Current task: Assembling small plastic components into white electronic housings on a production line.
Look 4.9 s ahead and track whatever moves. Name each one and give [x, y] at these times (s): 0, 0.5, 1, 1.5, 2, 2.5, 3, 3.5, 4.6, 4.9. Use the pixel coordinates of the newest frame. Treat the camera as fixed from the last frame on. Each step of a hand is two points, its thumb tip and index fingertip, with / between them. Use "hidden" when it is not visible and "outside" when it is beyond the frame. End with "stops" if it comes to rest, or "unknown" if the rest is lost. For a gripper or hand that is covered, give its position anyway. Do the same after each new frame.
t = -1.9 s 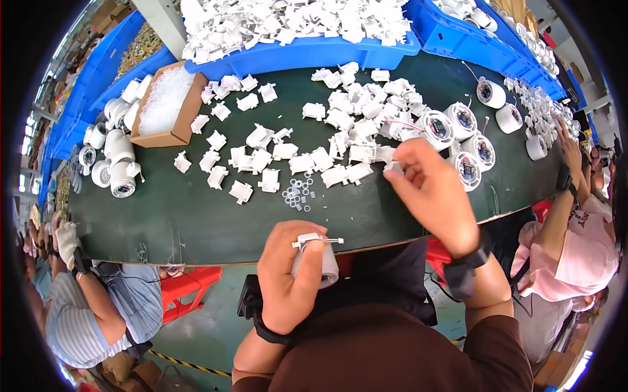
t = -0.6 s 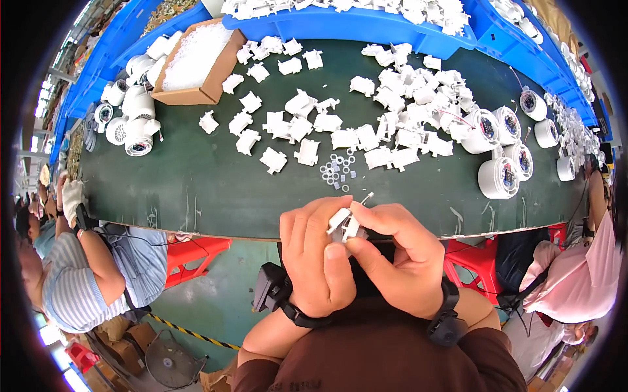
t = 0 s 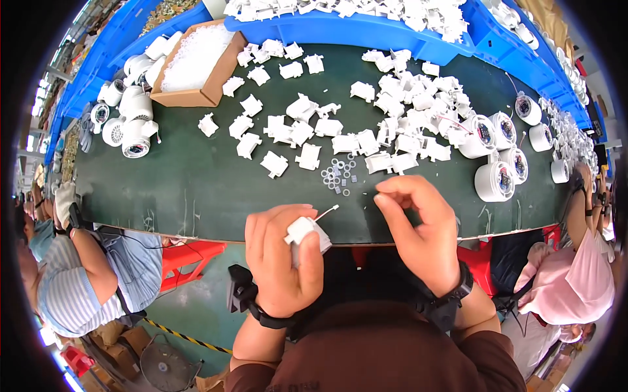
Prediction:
white cylindrical housing: [308, 247] [330, 242] [349, 240] [347, 245] [181, 162] [124, 155] [124, 155] hidden hidden hidden
white cylindrical housing: [495, 181] [495, 181] [495, 181] [495, 181] [490, 180] [437, 212] [371, 238] [361, 246] [351, 247] [355, 244]
small white plastic bracket: [301, 230] [349, 224] [351, 228] [353, 225] hidden hidden hidden hidden hidden hidden
small white plastic bracket: hidden [408, 165] [408, 165] [408, 165] [408, 165] [408, 165] [408, 165] [408, 165] [426, 173] [412, 234]
left hand: [322, 233]/[314, 212] [349, 233]/[342, 212] [350, 232]/[351, 215] [352, 233]/[352, 223] [218, 199]/[180, 163] [386, 257]/[386, 206] [379, 239]/[378, 207] [364, 233]/[367, 218] [359, 228]/[356, 219] [362, 228]/[361, 217]
right hand: [377, 206]/[377, 194] [381, 193]/[375, 185] [363, 227]/[355, 215] [366, 225]/[354, 211] [477, 192]/[507, 170] [417, 236]/[463, 198] [393, 237]/[393, 207] [379, 232]/[381, 225] [431, 184]/[434, 165] [411, 242]/[407, 205]

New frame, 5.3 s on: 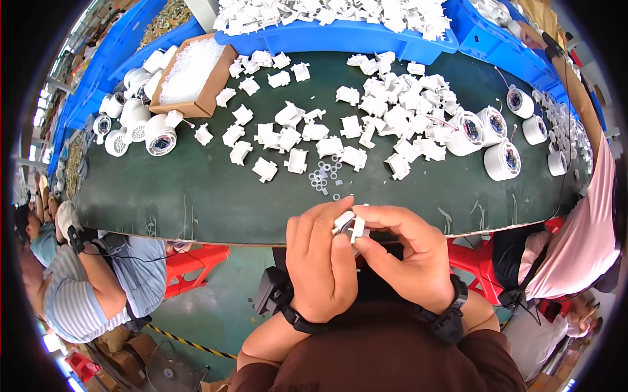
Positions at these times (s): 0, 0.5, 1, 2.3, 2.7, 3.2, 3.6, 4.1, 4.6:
white cylindrical housing: [345, 238] [332, 233] [322, 248] [337, 244] [332, 243] [327, 249] [297, 245] [123, 153] [123, 153]
white cylindrical housing: [501, 161] [501, 161] [501, 161] [501, 161] [501, 161] [501, 161] [501, 161] [508, 170] [343, 233]
small white plastic bracket: [358, 228] [349, 225] [327, 228] [351, 230] [344, 235] [343, 231] [311, 234] hidden hidden
left hand: [343, 235]/[344, 205] [344, 239]/[343, 205] [341, 237]/[334, 216] [344, 240]/[347, 220] [341, 243]/[339, 222] [342, 238]/[338, 230] [293, 242]/[289, 231] [264, 220]/[243, 190] [354, 237]/[343, 199]
right hand: [360, 246]/[357, 210] [352, 244]/[354, 212] [349, 234]/[349, 214] [379, 230]/[367, 216] [360, 236]/[347, 226] [359, 229]/[347, 218] [379, 230]/[374, 218] [498, 175]/[515, 155] [365, 259]/[362, 212]

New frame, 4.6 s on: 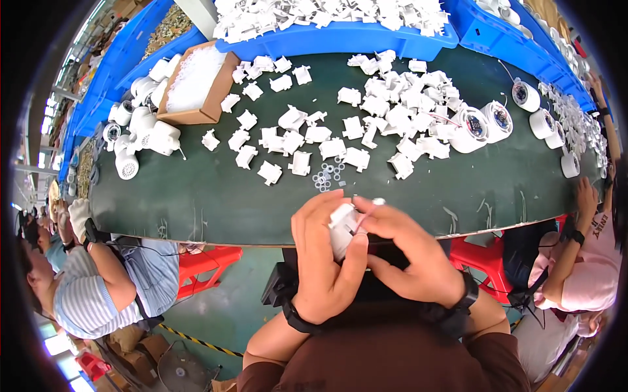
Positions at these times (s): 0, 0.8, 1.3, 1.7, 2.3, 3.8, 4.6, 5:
white cylindrical housing: [345, 233] [350, 249] [346, 250] [351, 262] [337, 243] [304, 244] [329, 241] [330, 240]
small white plastic bracket: [400, 166] [400, 166] [399, 162] [378, 216] [353, 231] [311, 220] [344, 226] [343, 228]
small white plastic bracket: [356, 159] [356, 159] [356, 159] [356, 159] [356, 159] [368, 147] [386, 147] [386, 147]
left hand: [356, 237]/[344, 199] [356, 234]/[357, 224] [353, 232]/[352, 227] [352, 237]/[362, 235] [336, 230]/[340, 205] [319, 225]/[312, 207] [341, 232]/[340, 209] [343, 232]/[343, 214]
right hand: [368, 259]/[362, 212] [370, 236]/[368, 229] [398, 169]/[398, 146] [383, 226]/[377, 194] [359, 248]/[348, 209] [376, 161]/[375, 150] [362, 224]/[353, 216] [355, 221]/[348, 211]

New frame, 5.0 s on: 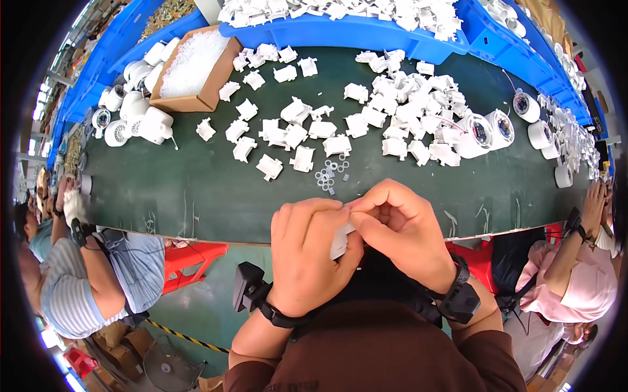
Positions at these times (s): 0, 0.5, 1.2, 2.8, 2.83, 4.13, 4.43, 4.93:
white cylindrical housing: [341, 242] [330, 253] [121, 164] hidden hidden hidden hidden hidden
white cylindrical housing: [498, 128] [498, 128] [499, 133] [345, 253] [345, 253] [336, 241] [335, 237] [339, 240]
small white plastic bracket: [394, 147] [394, 147] [394, 147] [394, 147] [394, 147] [349, 229] stops
left hand: [344, 231]/[348, 214] [334, 242]/[333, 233] [293, 227]/[280, 196] [348, 232]/[351, 223] [346, 231]/[348, 222] [332, 226]/[338, 204] [337, 238]/[338, 203] [337, 244]/[340, 212]
right hand: [359, 221]/[353, 211] [355, 226]/[345, 221] [488, 144]/[498, 113] [365, 237]/[363, 222] [366, 238]/[361, 220] [352, 248]/[346, 213] [346, 250]/[346, 217] [348, 252]/[350, 221]

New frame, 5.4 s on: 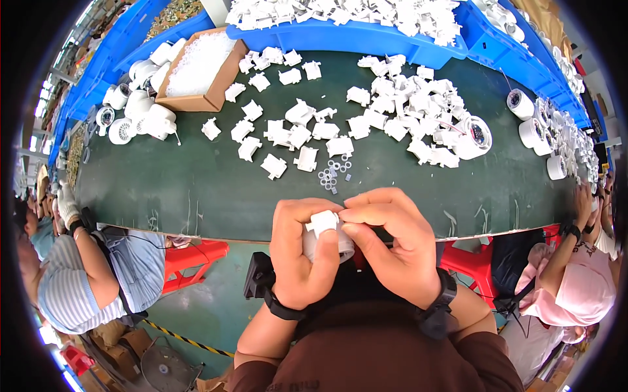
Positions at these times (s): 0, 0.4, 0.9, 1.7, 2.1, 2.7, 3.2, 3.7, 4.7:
white cylindrical housing: [329, 244] [319, 238] [337, 244] [329, 244] [260, 227] [122, 135] stops
white cylindrical housing: [520, 104] [520, 104] [520, 104] [520, 104] [520, 104] [520, 104] [489, 128] stops
white cylindrical housing: [531, 132] [531, 132] [531, 132] [531, 132] [531, 132] [526, 135] [501, 166] [505, 173] [505, 173]
white cylindrical housing: [543, 143] [543, 143] [543, 143] [543, 143] [543, 143] [532, 156] [522, 167] [527, 171] [527, 171]
white cylindrical housing: [556, 167] [556, 167] [556, 167] [556, 167] [556, 167] [556, 167] [556, 167] [550, 167] [345, 229]
small white plastic bracket: [323, 222] [330, 217] [353, 225] [344, 222] [279, 211] hidden hidden hidden hidden
left hand: [333, 234]/[328, 209] [332, 226]/[327, 204] [349, 235]/[352, 211] [341, 232]/[338, 224] [264, 219]/[255, 206] [229, 187]/[188, 165] [222, 185]/[191, 164] [226, 187]/[200, 167] [362, 236]/[345, 196]
right hand: [353, 228]/[348, 215] [365, 178]/[363, 173] [376, 219]/[366, 208] [359, 221]/[352, 215] [374, 222]/[364, 217] [522, 98]/[528, 91] [487, 140]/[488, 117] [540, 163]/[544, 154] [376, 253]/[373, 197]

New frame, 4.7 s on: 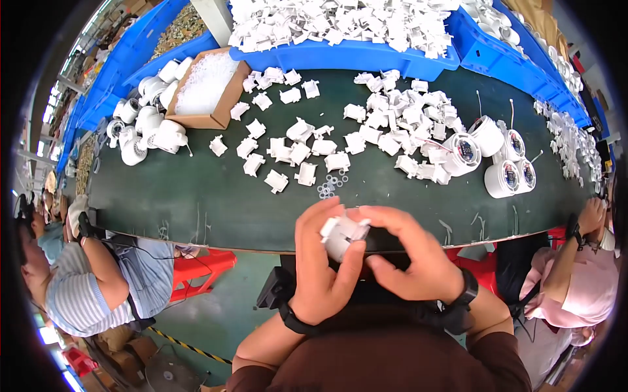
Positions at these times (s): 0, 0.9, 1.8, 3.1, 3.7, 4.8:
white cylindrical housing: [343, 239] [342, 256] [347, 269] [352, 242] [351, 243] [326, 258]
small white plastic bracket: [337, 161] [337, 161] [370, 225] [354, 234] [353, 235] [322, 227]
left hand: [360, 246]/[343, 208] [347, 240]/[347, 233] [340, 242]/[356, 243] [348, 243]/[350, 214] [349, 242]/[347, 216] [327, 238]/[329, 222]
right hand: [373, 261]/[368, 208] [368, 233]/[360, 226] [379, 239]/[366, 208] [354, 252]/[357, 224] [353, 251]/[358, 225] [348, 236]/[342, 229]

